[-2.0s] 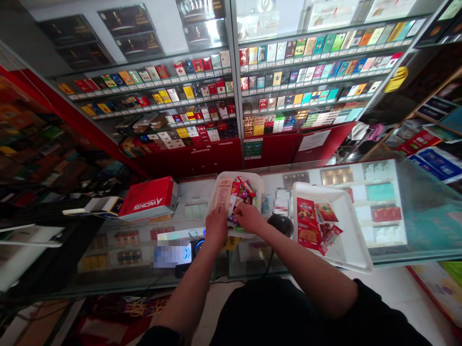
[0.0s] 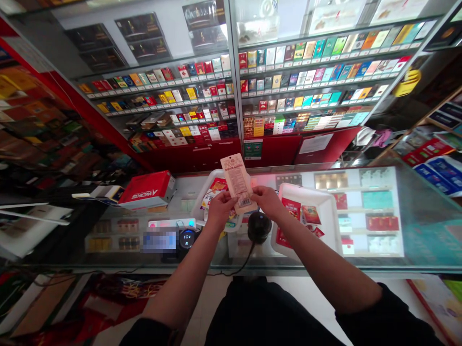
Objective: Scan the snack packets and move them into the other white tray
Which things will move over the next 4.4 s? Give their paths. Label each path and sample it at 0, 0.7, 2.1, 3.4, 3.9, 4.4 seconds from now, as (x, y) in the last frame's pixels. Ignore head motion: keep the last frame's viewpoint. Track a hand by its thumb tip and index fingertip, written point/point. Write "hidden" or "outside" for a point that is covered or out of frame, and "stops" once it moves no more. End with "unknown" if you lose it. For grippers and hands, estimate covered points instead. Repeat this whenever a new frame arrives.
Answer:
tan paper snack packet: (238, 182) (262, 182) (278, 188) (308, 227) (300, 223) (300, 223)
left hand: (239, 197)/(236, 195) (251, 197)/(252, 187) (261, 200)/(264, 191) (278, 212)/(282, 210) (228, 206)/(228, 202) (214, 211)/(210, 201)
right hand: (251, 196)/(248, 196) (272, 200)/(270, 201) (284, 203)/(282, 207) (288, 202)/(287, 201) (247, 195)/(246, 194) unknown

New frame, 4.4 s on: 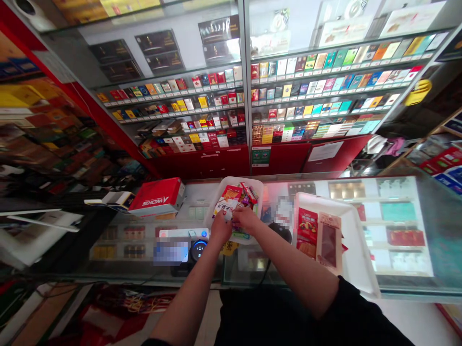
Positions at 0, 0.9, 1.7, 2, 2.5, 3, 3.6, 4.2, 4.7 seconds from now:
red and white snack packet: (228, 203) (223, 204) (256, 197) (270, 196) (284, 205) (287, 207) (295, 219) (312, 221) (328, 234)
left hand: (229, 221)/(224, 210) (220, 215)/(215, 205) (245, 210)/(242, 206) (256, 206)/(251, 200) (268, 208)/(266, 199) (271, 207)/(268, 199) (275, 209)/(275, 200) (293, 211)/(296, 209) (324, 247)/(324, 250)

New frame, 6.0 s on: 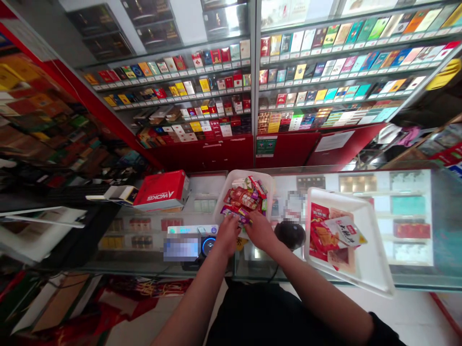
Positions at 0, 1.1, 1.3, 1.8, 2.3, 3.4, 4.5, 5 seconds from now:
long purple snack packet: (235, 214) (238, 211) (242, 212) (257, 212) (275, 208) (301, 211) (326, 216) (344, 240)
left hand: (239, 215)/(238, 214) (238, 213)/(237, 214) (238, 210)/(235, 210) (244, 207)/(240, 205) (259, 207)/(252, 204) (284, 209)/(283, 202) (312, 216)/(318, 209) (342, 248)/(348, 251)
right hand: (247, 224)/(245, 220) (247, 220)/(246, 217) (250, 216)/(249, 214) (268, 218)/(266, 218) (295, 208)/(292, 205) (328, 214)/(324, 210) (353, 222)/(347, 218) (366, 228)/(360, 226)

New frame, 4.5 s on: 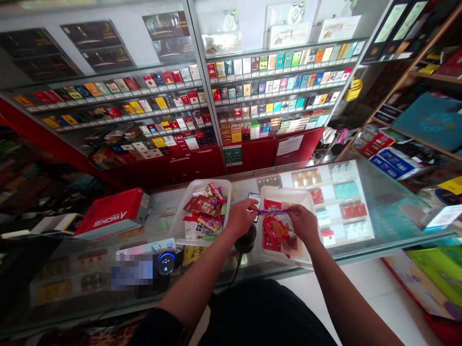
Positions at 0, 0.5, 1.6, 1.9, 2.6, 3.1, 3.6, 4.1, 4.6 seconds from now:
long purple snack packet: (273, 211) (290, 230) (293, 242) stops
yellow and pink snack packet: hidden hidden (204, 223) (204, 223) (201, 221) (200, 223) (201, 213) (205, 211) (210, 214)
left hand: (255, 212)/(259, 205) (280, 237)/(285, 238) (206, 233)/(208, 231) (196, 228)/(197, 222) (200, 222)/(201, 221) (196, 221)/(194, 222) (192, 217)/(194, 209) (195, 218)/(194, 205) (202, 216)/(203, 208)
right hand: (292, 212)/(289, 210) (303, 215)/(301, 214) (236, 211)/(235, 212) (211, 222)/(209, 223) (205, 231)/(208, 224) (209, 234)/(206, 228) (213, 215)/(210, 213) (218, 209)/(217, 207) (223, 204)/(224, 202)

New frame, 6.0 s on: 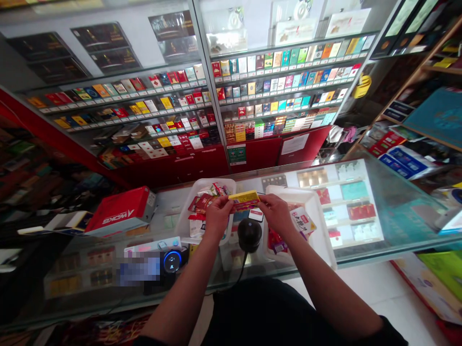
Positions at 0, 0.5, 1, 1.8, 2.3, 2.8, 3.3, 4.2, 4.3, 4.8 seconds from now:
yellow and pink snack packet: (244, 200) (253, 200) (253, 204) (255, 205) (255, 207) (255, 204) (258, 206) (257, 208) (255, 208) (251, 208)
left hand: (234, 200)/(232, 198) (241, 199)/(240, 196) (240, 202)/(245, 205) (243, 204)/(247, 206) stops
right hand: (260, 202)/(256, 198) (267, 200)/(265, 199) (266, 206)/(263, 204) (267, 207)/(264, 204) (267, 210)/(263, 207) (267, 207)/(265, 202) (269, 209)/(267, 203) (270, 212)/(267, 210) (269, 213)/(266, 212) (264, 211)/(261, 209)

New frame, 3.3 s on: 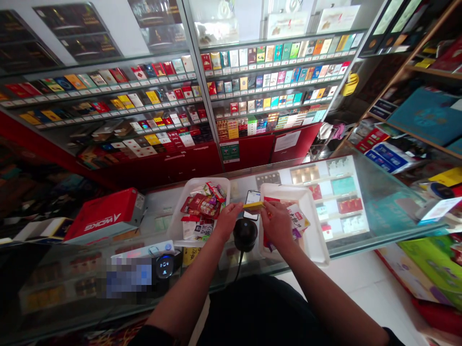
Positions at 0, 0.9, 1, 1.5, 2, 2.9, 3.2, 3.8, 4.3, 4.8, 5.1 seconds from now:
yellow and pink snack packet: (253, 206) (252, 208) (250, 208) (246, 207) (246, 205) (247, 206) (242, 199) (234, 194) (238, 201) (240, 202) (242, 205)
right hand: (264, 208)/(262, 202) (265, 211)/(262, 209) (264, 212)/(261, 211) (259, 210)/(256, 208) (259, 206)/(256, 200) (262, 206)/(259, 203) (255, 204)/(255, 201) (252, 200)/(254, 194) (258, 201)/(255, 199) (256, 205)/(252, 202) (258, 207)/(257, 198)

